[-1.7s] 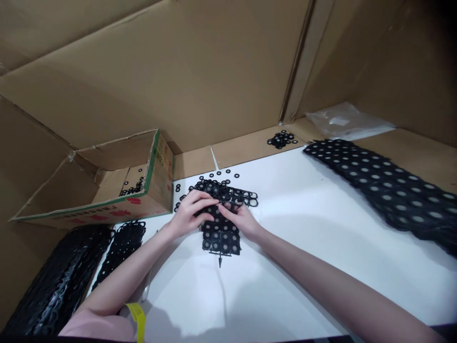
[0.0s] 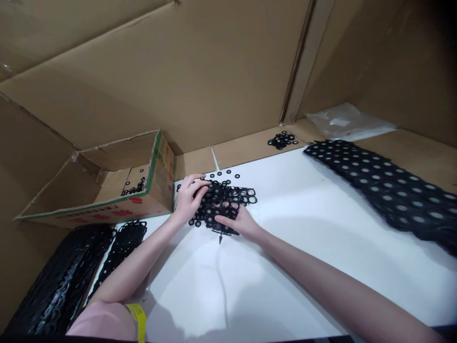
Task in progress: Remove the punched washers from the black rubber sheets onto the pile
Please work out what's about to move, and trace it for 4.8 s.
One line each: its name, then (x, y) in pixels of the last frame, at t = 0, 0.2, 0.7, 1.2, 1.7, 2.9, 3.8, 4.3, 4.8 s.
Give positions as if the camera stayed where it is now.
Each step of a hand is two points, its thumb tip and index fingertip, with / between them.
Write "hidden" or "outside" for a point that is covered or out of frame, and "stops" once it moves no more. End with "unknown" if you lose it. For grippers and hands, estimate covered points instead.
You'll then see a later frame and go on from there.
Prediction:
left hand: (209, 188)/(213, 187) (220, 201)/(224, 199) (231, 209)/(235, 205) (227, 202)/(234, 205) (204, 175)/(210, 177) (225, 201)/(226, 207) (215, 191)/(217, 194) (229, 209)/(234, 203) (215, 183)/(220, 190)
right hand: (214, 217)/(215, 209) (215, 216)/(216, 211) (220, 213)/(225, 217) (220, 211)/(225, 215) (217, 211)/(221, 212) (215, 213)/(223, 215) (216, 214)/(217, 206) (218, 213)/(224, 216) (216, 215)/(220, 218)

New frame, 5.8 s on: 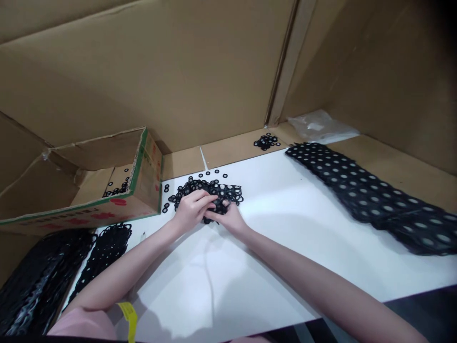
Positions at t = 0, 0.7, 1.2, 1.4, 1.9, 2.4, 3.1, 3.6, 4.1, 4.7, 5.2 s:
left hand: (212, 203)/(218, 199) (206, 196)/(212, 202) (205, 192)/(209, 198) (192, 178)/(198, 181) (206, 196)/(212, 190) (211, 194)/(212, 196) (216, 204)/(219, 201) (211, 200)/(218, 203) (192, 172)/(197, 176) (212, 200)/(215, 195) (215, 201)/(218, 200)
right hand: (203, 213)/(212, 212) (202, 217)/(211, 217) (203, 215)/(211, 213) (202, 215)/(210, 213) (208, 211)/(209, 203) (207, 212)/(209, 204) (205, 211)/(210, 214) (205, 211)/(214, 213) (206, 211)/(207, 210) (211, 208)/(218, 203) (206, 210)/(213, 212)

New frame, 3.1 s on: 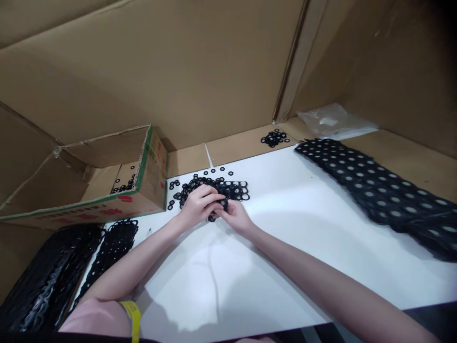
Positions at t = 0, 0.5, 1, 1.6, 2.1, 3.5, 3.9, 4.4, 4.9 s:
left hand: (221, 202)/(224, 199) (217, 198)/(224, 201) (197, 170)/(202, 174) (218, 198)/(220, 193) (220, 199)/(224, 198) (219, 196)/(221, 197) (217, 194)/(220, 197) (218, 197)/(223, 200) (198, 174)/(201, 176)
right hand: (210, 209)/(215, 212) (210, 209)/(219, 211) (212, 209)/(212, 208) (216, 206)/(223, 201) (211, 208)/(218, 210) (212, 207)/(218, 213) (213, 208)/(218, 212) (212, 208)/(219, 210) (212, 209)/(216, 208)

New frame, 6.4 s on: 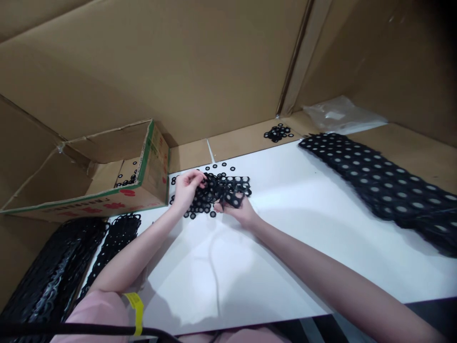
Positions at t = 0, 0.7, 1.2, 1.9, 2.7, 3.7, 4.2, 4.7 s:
left hand: (204, 176)/(208, 180) (215, 191)/(222, 187) (221, 196)/(225, 194) (199, 173)/(207, 176) (217, 191)/(223, 191) (208, 180)/(211, 176) (217, 190)/(224, 188) (222, 196)/(227, 197)
right hand: (214, 207)/(217, 207) (216, 203)/(215, 200) stops

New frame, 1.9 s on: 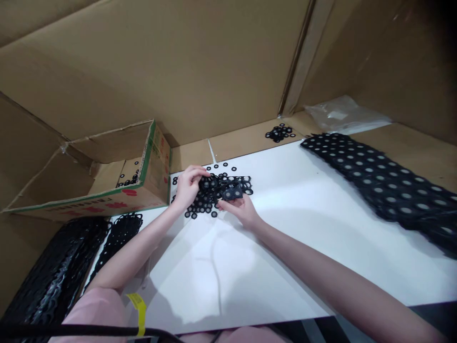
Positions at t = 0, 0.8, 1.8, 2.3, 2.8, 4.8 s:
left hand: (200, 173)/(208, 176) (218, 192)/(224, 191) (209, 180)/(212, 176) (218, 190)/(225, 189) (224, 197)/(228, 198) unknown
right hand: (217, 202)/(221, 204) (222, 200)/(221, 200) (217, 203)/(217, 204) (220, 200)/(224, 204) (219, 202)/(220, 210) (209, 220)/(201, 211)

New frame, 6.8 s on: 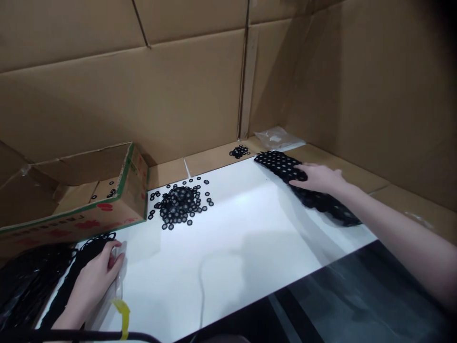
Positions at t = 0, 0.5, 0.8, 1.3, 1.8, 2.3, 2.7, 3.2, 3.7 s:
black perforated rubber sheet: (303, 181) (303, 183) (304, 182) (305, 176) (275, 179) (136, 273) (135, 281) (161, 266) (173, 256)
white pen: (119, 267) (123, 276) (124, 268) (140, 254) (151, 232) (160, 240) (109, 256) (133, 254) (110, 264)
left hand: (122, 253)/(121, 248) (127, 256)/(124, 257) (128, 257)/(127, 258) (132, 251)/(129, 245) (168, 222)/(169, 222) (162, 254)/(183, 227) (131, 253)/(131, 252) (144, 259)/(140, 256) (122, 251)/(123, 259)
right hand: (290, 177)/(297, 167) (304, 170)/(304, 172) (300, 176)/(301, 175) (303, 172)/(313, 171) (288, 160)/(283, 163) (172, 213)/(178, 219) (185, 262)/(185, 264) (202, 230)/(197, 225) (206, 224)/(200, 220)

